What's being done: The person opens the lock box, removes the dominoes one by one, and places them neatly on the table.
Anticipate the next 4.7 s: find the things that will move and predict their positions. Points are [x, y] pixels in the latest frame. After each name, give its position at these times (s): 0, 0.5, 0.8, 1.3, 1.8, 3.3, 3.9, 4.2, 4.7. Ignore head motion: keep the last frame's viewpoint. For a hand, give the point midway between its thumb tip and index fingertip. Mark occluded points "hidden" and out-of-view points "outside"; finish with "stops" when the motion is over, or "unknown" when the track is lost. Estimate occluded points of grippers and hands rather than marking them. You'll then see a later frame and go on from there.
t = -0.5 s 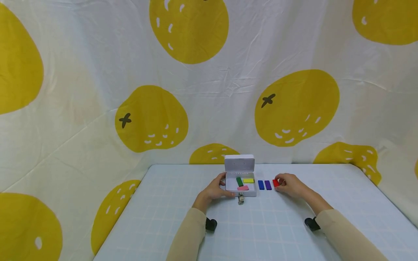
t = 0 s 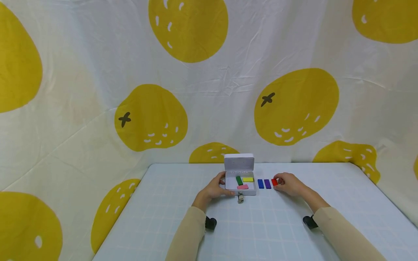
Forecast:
right hand: [274, 186] [275, 186] [276, 185] [274, 182] [262, 180] [239, 185] [238, 184] [238, 183] [236, 186]

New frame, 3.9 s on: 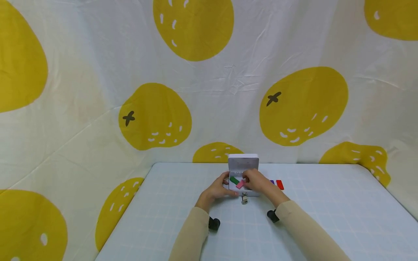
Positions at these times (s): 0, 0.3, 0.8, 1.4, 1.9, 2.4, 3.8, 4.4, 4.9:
pink domino: [241, 184] [242, 184] [243, 182] [243, 181] [242, 181] [242, 179] [260, 180] [271, 182] [281, 182]
right hand: [242, 184] [242, 183] [240, 187] [239, 185] [239, 185] [240, 181] [259, 183] [270, 185] [279, 185]

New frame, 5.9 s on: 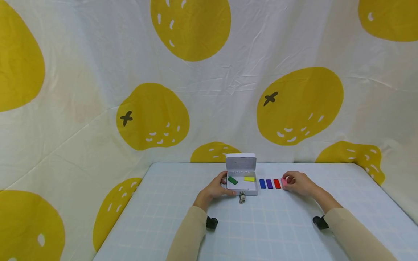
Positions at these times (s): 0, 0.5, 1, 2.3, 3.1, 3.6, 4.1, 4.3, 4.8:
right hand: [284, 185] [284, 186] [284, 186] [278, 183] [256, 181] [243, 183] [236, 183] [234, 183] [232, 184]

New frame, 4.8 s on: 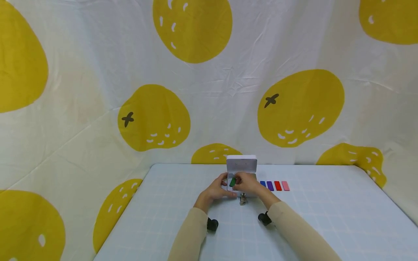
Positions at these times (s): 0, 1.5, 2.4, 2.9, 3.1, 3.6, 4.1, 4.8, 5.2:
green domino: [233, 182] [232, 182] [234, 181] [236, 179] [239, 179] [244, 179] [251, 179] [261, 179] [268, 180]
right hand: [233, 186] [230, 185] [232, 185] [235, 183] [237, 182] [243, 183] [251, 182] [260, 183] [267, 184]

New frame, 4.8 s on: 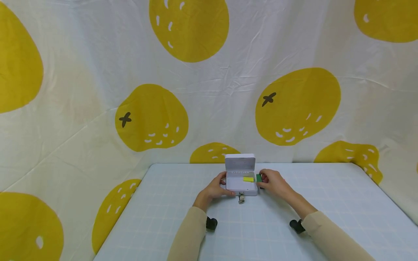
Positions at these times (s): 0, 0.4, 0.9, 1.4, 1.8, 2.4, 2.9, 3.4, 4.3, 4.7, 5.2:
green domino: [259, 178] [266, 178] [276, 178] [285, 179] [292, 181] stops
right hand: [258, 182] [266, 182] [276, 183] [284, 184] [292, 184] [291, 185] [291, 186] [292, 183] [287, 182] [269, 181] [253, 181]

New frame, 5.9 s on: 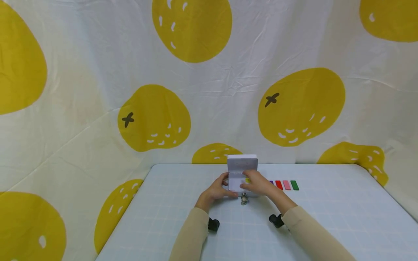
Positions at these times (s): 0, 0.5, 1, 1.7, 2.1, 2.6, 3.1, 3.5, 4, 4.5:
yellow domino: [248, 181] [246, 181] [246, 183] [242, 182] [241, 184] [239, 183] [238, 183] [239, 181] [246, 179] [252, 178]
right hand: [241, 181] [243, 182] [244, 185] [241, 187] [241, 188] [238, 188] [237, 187] [238, 185] [244, 183] [251, 183]

